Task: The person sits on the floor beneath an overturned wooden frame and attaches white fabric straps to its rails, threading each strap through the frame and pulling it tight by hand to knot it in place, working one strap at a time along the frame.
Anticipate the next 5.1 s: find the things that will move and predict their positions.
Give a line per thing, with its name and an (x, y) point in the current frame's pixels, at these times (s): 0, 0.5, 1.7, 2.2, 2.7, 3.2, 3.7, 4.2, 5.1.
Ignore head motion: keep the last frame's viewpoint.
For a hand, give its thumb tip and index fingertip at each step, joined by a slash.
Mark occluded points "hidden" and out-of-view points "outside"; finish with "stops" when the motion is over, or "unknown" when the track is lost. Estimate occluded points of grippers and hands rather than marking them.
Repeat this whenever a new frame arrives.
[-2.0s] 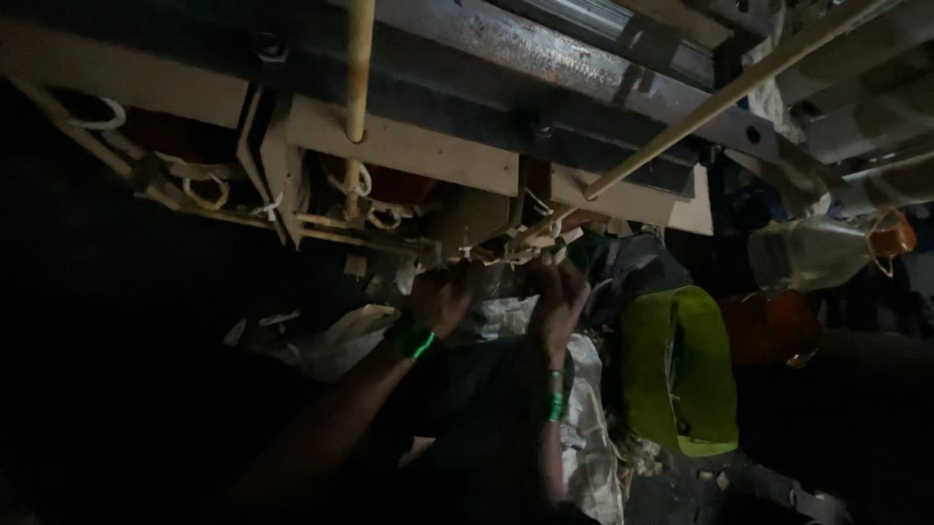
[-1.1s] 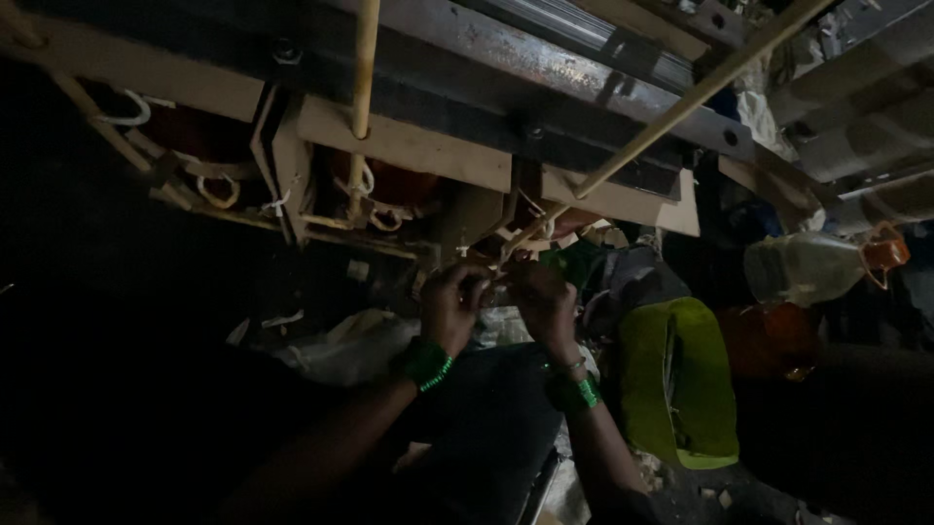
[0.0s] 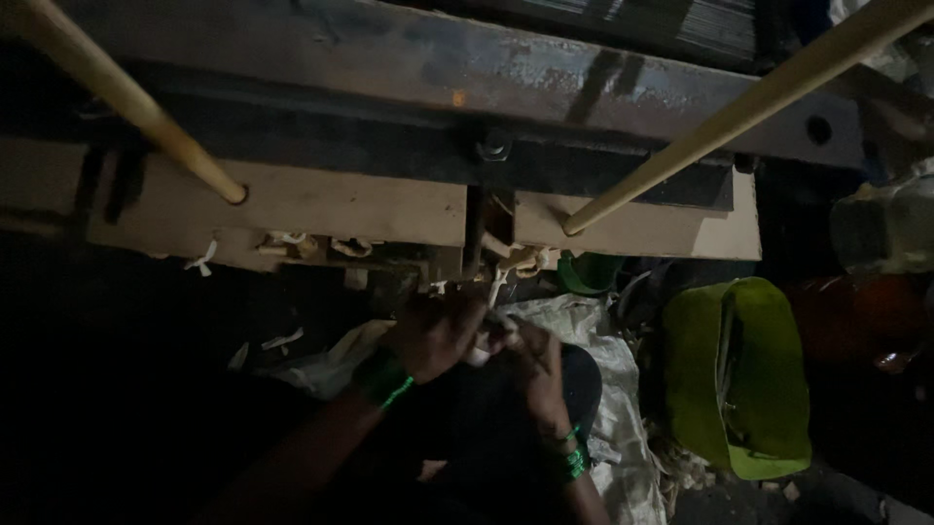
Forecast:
white fabric strap: (493, 303) (499, 295) (511, 273) (519, 270) (514, 277) (491, 303) (469, 330) (617, 489) (448, 483)
teal-handled scissors: hidden hidden (570, 291) (559, 287) (557, 282) (553, 289) (538, 287) (523, 285) (523, 285)
left hand: (478, 321)/(474, 300) (490, 295)/(490, 275) (509, 267)/(525, 270) (513, 277)/(529, 285) (513, 277)/(524, 288) (484, 287)/(494, 293) (461, 367)/(469, 326) (391, 407)/(389, 401) (524, 137)/(523, 100)
right hand: (507, 328)/(493, 340) (529, 307)/(501, 324) (553, 307)/(538, 273) (536, 310)/(532, 276) (538, 305)/(538, 273) (520, 327)/(512, 283) (491, 326)/(484, 325) outside (612, 192)/(613, 150)

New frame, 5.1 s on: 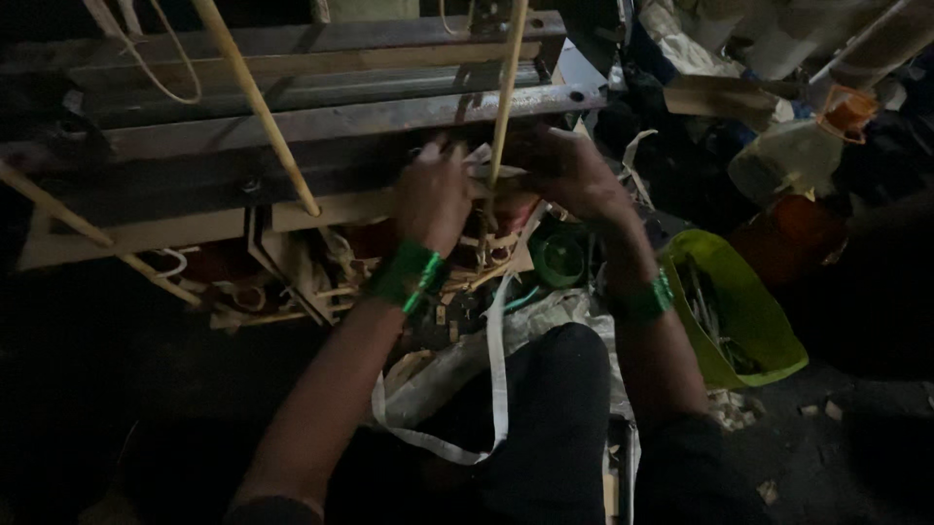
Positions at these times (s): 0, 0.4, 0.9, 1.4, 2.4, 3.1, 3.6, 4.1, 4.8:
white fabric strap: (489, 423) (506, 218) (508, 200) (507, 197) (497, 216) (504, 200) stops
left hand: (460, 170)/(453, 151) (497, 296)/(493, 298) (482, 226)/(469, 204) (473, 212)/(475, 206) (483, 225)/(493, 213) (493, 203)/(497, 208) (503, 209)/(501, 213) (500, 211)/(507, 223) (493, 236)/(496, 206)
right hand: (520, 181)/(512, 159) (507, 249)/(515, 240) (517, 211)/(518, 200) (513, 214)/(515, 204) (514, 249)/(509, 241) (540, 205)/(520, 200) (529, 238)/(516, 238) (518, 210)/(508, 224) (533, 211)/(523, 235)

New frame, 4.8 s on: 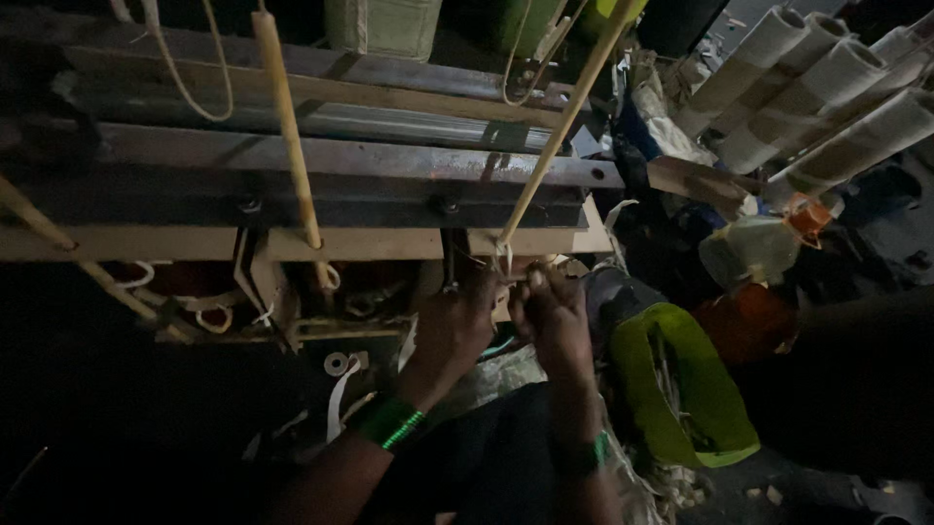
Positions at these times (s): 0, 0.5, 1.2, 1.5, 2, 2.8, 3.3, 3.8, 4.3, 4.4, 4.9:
white fabric strap: (504, 264) (498, 260) (510, 304) (514, 295) (499, 267) (525, 283) (502, 263) stops
teal-handled scissors: (501, 344) (501, 344) (501, 344) (501, 344) (501, 344) hidden hidden hidden (584, 300) (573, 298) (569, 291)
left hand: (487, 289)/(494, 261) (485, 296)/(478, 280) (493, 280)/(492, 267) (499, 291)/(493, 277) (479, 305)/(488, 281) (489, 303)/(487, 280) (510, 267)/(510, 276) (498, 268)/(518, 268) (510, 277)/(525, 284) (510, 279)/(526, 283) (511, 274)/(526, 277)
right hand: (532, 273)/(517, 295) (550, 234)/(530, 247) (529, 281)/(511, 276) (535, 282)/(516, 279) (517, 299)/(517, 297) (540, 266)/(537, 264) (466, 340)/(455, 313) (452, 356)/(442, 334) (589, 327)/(587, 295) (588, 320)/(578, 293) (580, 313)/(569, 295)

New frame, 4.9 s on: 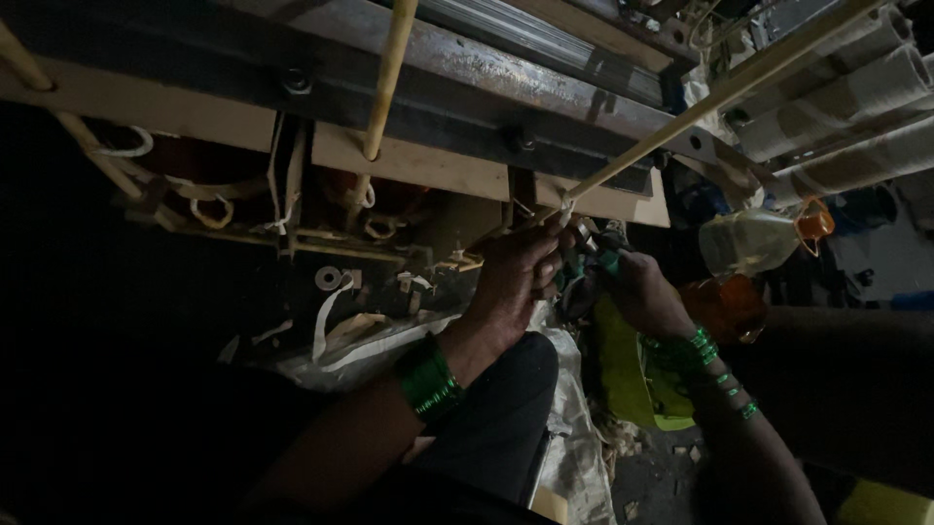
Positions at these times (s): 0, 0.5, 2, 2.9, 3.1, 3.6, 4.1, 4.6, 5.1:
white fabric strap: (563, 217) (563, 221) (360, 342) (389, 356) stops
teal-handled scissors: (593, 254) (588, 249) (483, 311) stops
left hand: (555, 228)/(569, 234) (554, 231)/(569, 242) (349, 301)/(357, 301) (406, 257)/(403, 243) (400, 252)/(395, 249) (398, 274)/(395, 269) (489, 240)/(489, 205) (316, 366)/(317, 359) (320, 319)/(319, 314)
right hand: (597, 277)/(590, 257) (589, 273)/(579, 249) (371, 328)/(361, 322) (463, 271)/(452, 268) (470, 263)/(462, 248) (469, 250)/(459, 241) (463, 266)/(444, 278) (438, 330)/(443, 316) (500, 440)/(532, 410)

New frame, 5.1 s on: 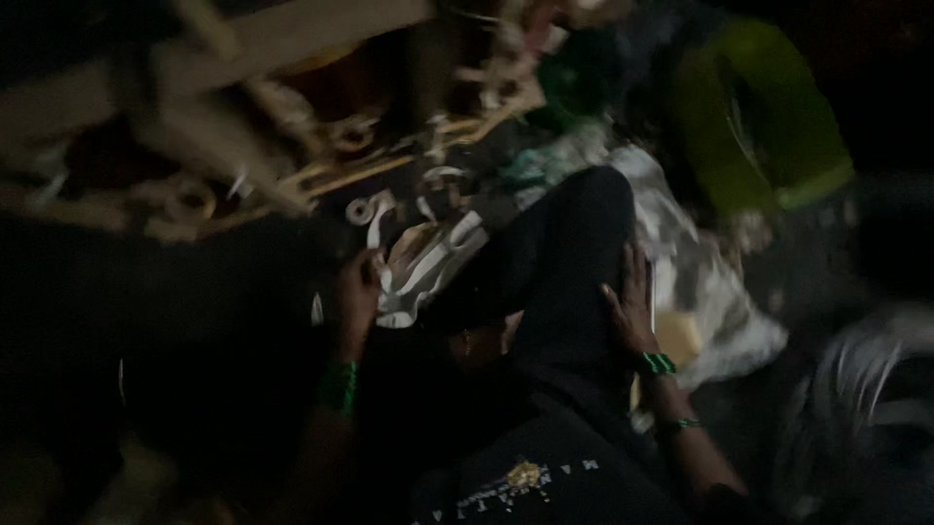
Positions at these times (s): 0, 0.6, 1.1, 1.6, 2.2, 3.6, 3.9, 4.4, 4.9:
white fabric strap: (435, 270) (435, 270) (435, 270) (435, 270) (435, 270) (435, 270) (435, 270) (441, 239) (461, 236)
red-handled pliers: hidden hidden hidden (793, 80) (509, 250) (568, 176) (576, 177) (589, 178) (589, 178)
left hand: (374, 244)/(373, 239) (398, 252)/(396, 241) (372, 316)/(373, 292) (387, 194)/(384, 152) (392, 170)/(390, 155) (400, 165)/(397, 135) (437, 242)/(435, 224) (448, 267)/(430, 229) (403, 260)/(421, 262)
right hand: (599, 283)/(624, 242) (771, 168)/(785, 153) (679, 114)/(688, 116) (775, 126)/(768, 83) (500, 249)/(474, 219) (557, 189)/(574, 180) (554, 178)/(569, 167) (440, 246)/(432, 236) (526, 171)/(523, 170)

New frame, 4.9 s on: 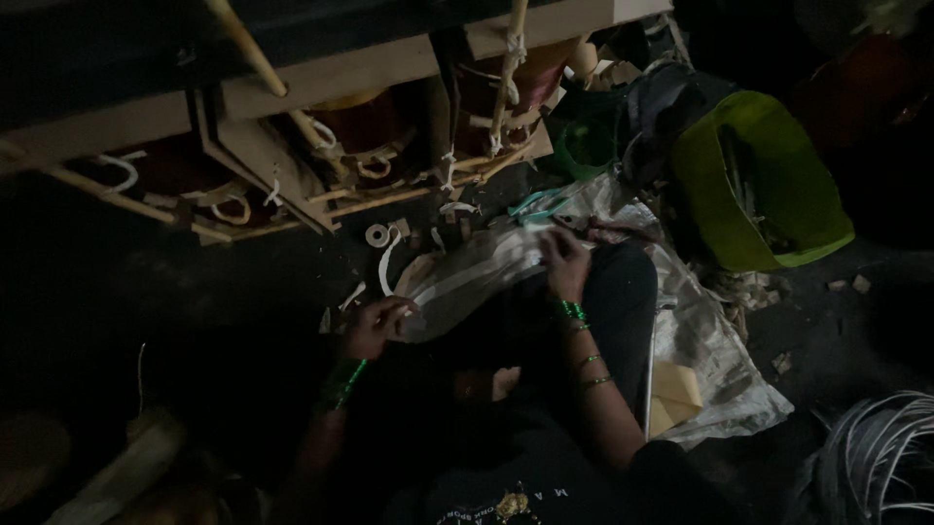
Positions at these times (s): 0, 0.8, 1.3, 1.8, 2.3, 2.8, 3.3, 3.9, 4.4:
white fabric strap: (470, 273) (444, 278) (434, 272) (441, 236) (449, 197) (439, 181) (451, 197) (450, 199) (455, 217)
left hand: (414, 291)/(431, 294) (394, 263)/(393, 275) (436, 260)/(431, 250) (493, 190)/(484, 183) (468, 224)/(459, 229) (450, 171)/(441, 192) (437, 171)/(438, 171) (462, 189)/(463, 182) (465, 188)/(473, 194)
right hand: (537, 217)/(534, 216) (503, 259)/(494, 258) (431, 268)/(436, 240) (444, 172)/(434, 180) (433, 178)/(424, 193) (404, 222)/(408, 224) (431, 188)/(430, 184) (434, 191)/(433, 185) (440, 212)/(460, 217)

